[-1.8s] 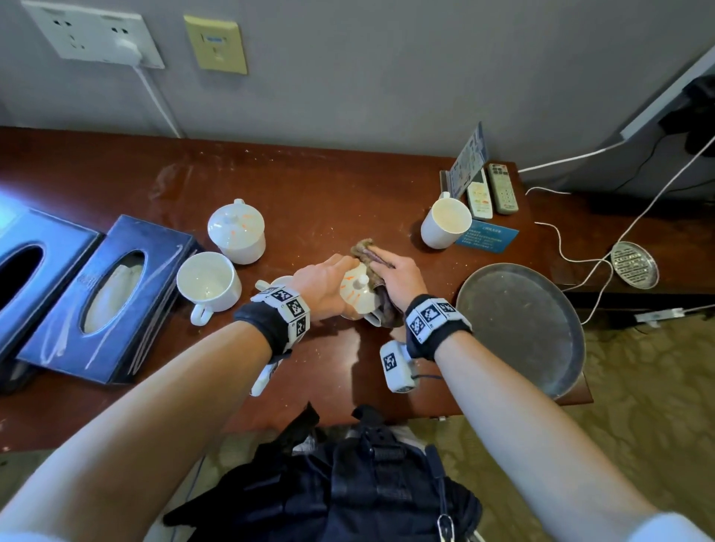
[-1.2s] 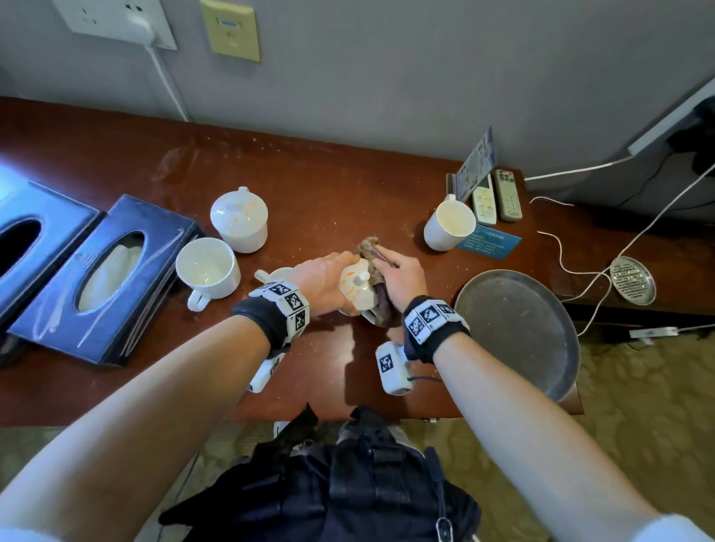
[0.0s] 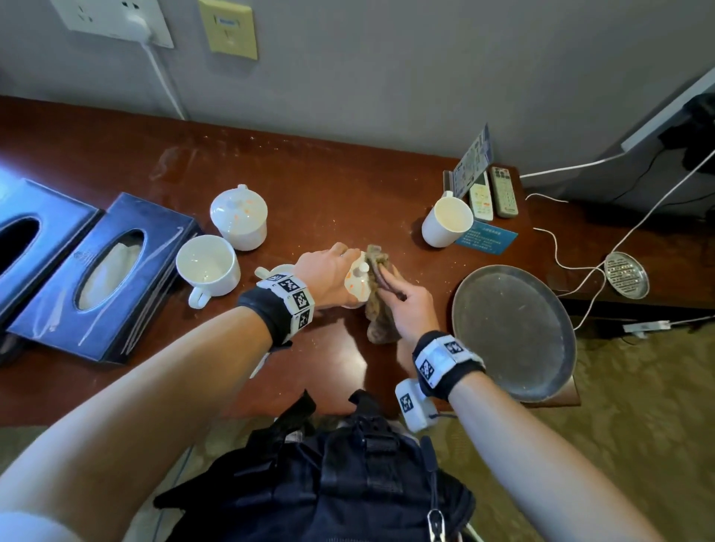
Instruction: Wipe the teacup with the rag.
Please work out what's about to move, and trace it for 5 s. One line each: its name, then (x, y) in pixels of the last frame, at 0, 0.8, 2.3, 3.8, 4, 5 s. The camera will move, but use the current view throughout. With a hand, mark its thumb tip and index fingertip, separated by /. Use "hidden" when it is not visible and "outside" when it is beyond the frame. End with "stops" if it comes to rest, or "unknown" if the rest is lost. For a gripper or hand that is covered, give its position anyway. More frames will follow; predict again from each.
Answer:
brown rag: (379, 295) (390, 282) (377, 291) (387, 292) (389, 295) (386, 300)
left hand: (363, 300)/(357, 249) (352, 300)/(361, 253) (348, 298)/(350, 263) (374, 306)/(359, 265) stops
right hand: (379, 291)/(377, 267) (390, 266)/(393, 248) (378, 280)/(378, 260) (392, 268)/(390, 255) (393, 275)/(390, 261) (383, 298)/(384, 268)

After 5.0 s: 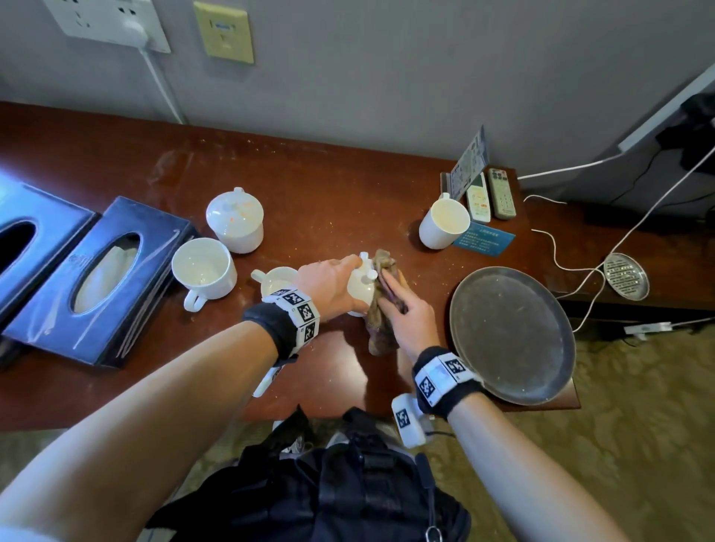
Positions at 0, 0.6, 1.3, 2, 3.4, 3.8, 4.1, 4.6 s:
white teacup with handle: (360, 296) (365, 295) (375, 301) (375, 301) (380, 293) (347, 298) (340, 296) (345, 291)
white teacup lid: (362, 280) (367, 280) (374, 280) (331, 351) (326, 360) stops
brown rag: (382, 302) (392, 313) (420, 301) (403, 328) (430, 322) (377, 307) (358, 305) (361, 304)
left hand: (369, 304)/(355, 267) (369, 304)/(356, 261) (376, 273)/(368, 267) (332, 350)/(325, 343) (382, 311)/(361, 262) (346, 324)/(330, 273) (346, 317)/(326, 271) (351, 309)/(330, 267)
right hand: (380, 300)/(380, 270) (395, 306)/(392, 282) (424, 284)/(424, 264) (407, 312)/(404, 290) (433, 304)/(432, 284) (375, 295)/(371, 271) (357, 290)/(354, 273) (366, 284)/(362, 271)

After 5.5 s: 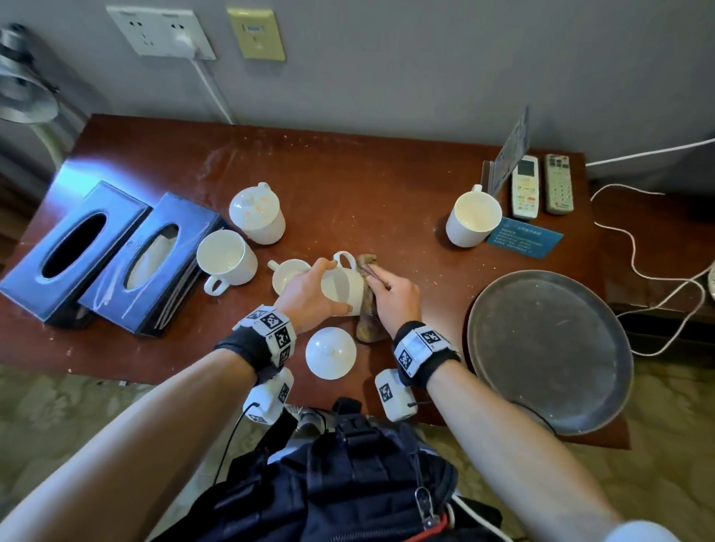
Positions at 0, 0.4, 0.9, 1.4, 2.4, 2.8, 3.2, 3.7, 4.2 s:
white teacup with handle: (344, 289) (352, 288) (373, 278) (378, 287) (367, 287) (366, 282) (367, 282) (370, 281) (363, 279)
brown rag: (369, 300) (376, 305) (406, 295) (414, 289) (388, 283) (387, 276) (388, 276) (395, 280) (382, 267)
left hand: (349, 308)/(332, 264) (352, 308)/(338, 257) (382, 296)/(363, 251) (384, 298)/(369, 258) (380, 300)/(358, 261) (377, 300)/(358, 260) (377, 299)/(358, 267) (374, 301)/(358, 253) (374, 290)/(351, 249)
right hand: (368, 277)/(365, 264) (383, 280)/(383, 270) (419, 275)/(420, 260) (422, 275)/(422, 257) (392, 278)/(387, 261) (392, 276)/(386, 255) (391, 271)/(384, 255) (397, 264)/(392, 248) (388, 264)/(380, 247)

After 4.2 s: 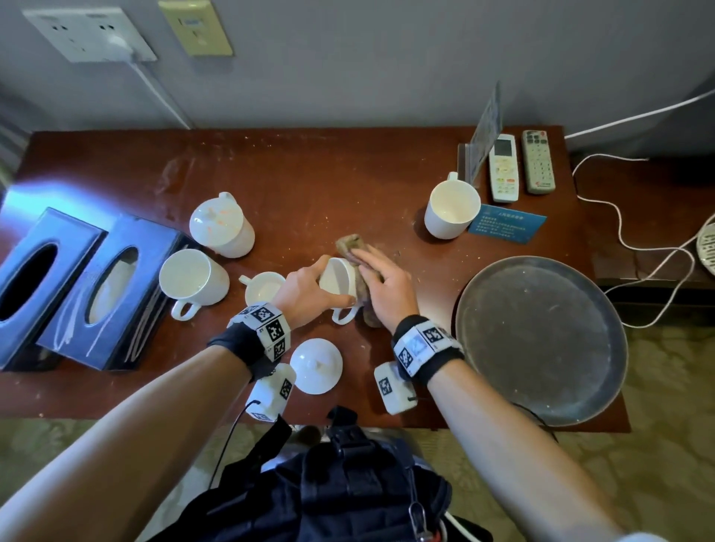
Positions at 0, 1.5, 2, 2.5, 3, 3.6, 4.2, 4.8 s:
white teacup with handle: (341, 285) (339, 263) (340, 259) (347, 265) (344, 266) (346, 274) (347, 277) (345, 286)
brown rag: (359, 272) (358, 249) (368, 254) (374, 255) (373, 257) (382, 263) (381, 284) (376, 286)
left hand: (352, 297)/(326, 254) (357, 272)/(329, 238) (351, 262)/(333, 248) (348, 271)/(327, 241) (350, 274)/(329, 251) (337, 292)/(334, 246) (350, 263)/(333, 243) (350, 292)/(333, 246)
right hand: (364, 268)/(355, 251) (361, 251)/(353, 233) (365, 263)/(362, 224) (379, 247)/(370, 227) (377, 250)/(369, 231) (385, 259)/(387, 232) (380, 280)/(383, 253) (375, 270)/(372, 251)

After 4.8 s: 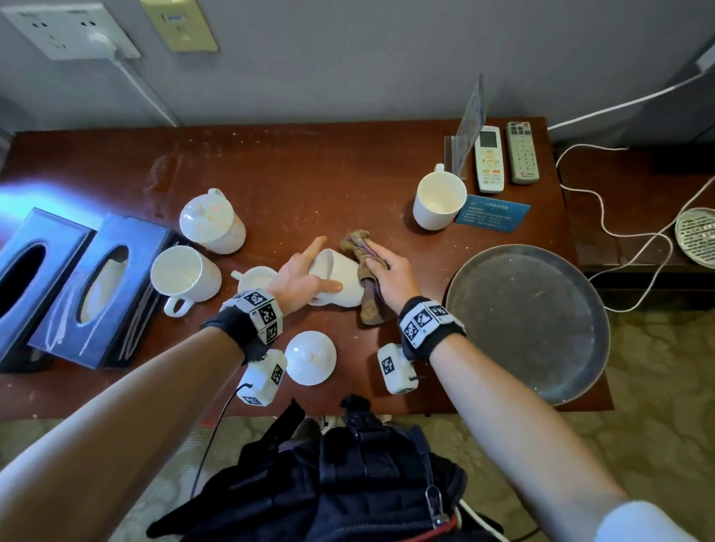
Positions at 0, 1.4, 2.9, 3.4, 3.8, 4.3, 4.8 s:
white teacup with handle: (336, 278) (336, 286) (347, 291) (343, 302) (343, 309) (341, 311) (349, 298)
brown rag: (368, 277) (367, 282) (370, 284) (371, 289) (359, 299) (368, 302) (414, 308)
left hand: (342, 284)/(324, 239) (339, 287)/(333, 258) (362, 309)/(337, 262) (346, 309)/(331, 264) (347, 324)/(328, 276) (339, 331)/(324, 284) (357, 302)/(328, 266)
right hand: (366, 261)/(362, 243) (369, 268)/(362, 253) (363, 267)/(368, 251) (372, 281)/(370, 266) (355, 303)/(342, 283) (364, 294)/(356, 274) (414, 291)/(414, 264)

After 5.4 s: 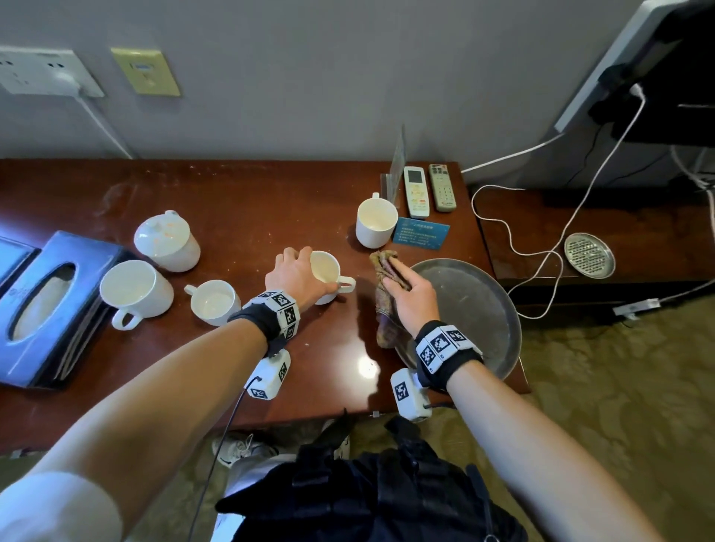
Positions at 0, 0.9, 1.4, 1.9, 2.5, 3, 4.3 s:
white teacup with handle: (324, 276) (321, 278) (321, 278) (321, 278) (321, 278) (321, 278) (337, 229)
white teacup lid: (263, 364) (263, 365) (278, 337) (286, 298) (319, 265) (325, 269) (334, 220)
brown rag: (387, 297) (350, 290) (352, 289) (361, 283) (367, 274) (375, 282) (400, 259)
left hand: (342, 284)/(310, 251) (258, 367)/(254, 354) (277, 332)/(269, 322) (293, 286)/(284, 276) (318, 261)/(309, 252) (329, 275)/(317, 254) (347, 247)/(327, 215)
right hand: (386, 278)/(390, 255) (348, 275)/(348, 258) (347, 269)/(346, 255) (359, 259)/(354, 249) (365, 251)/(362, 239) (374, 259)/(372, 246) (403, 241)/(406, 224)

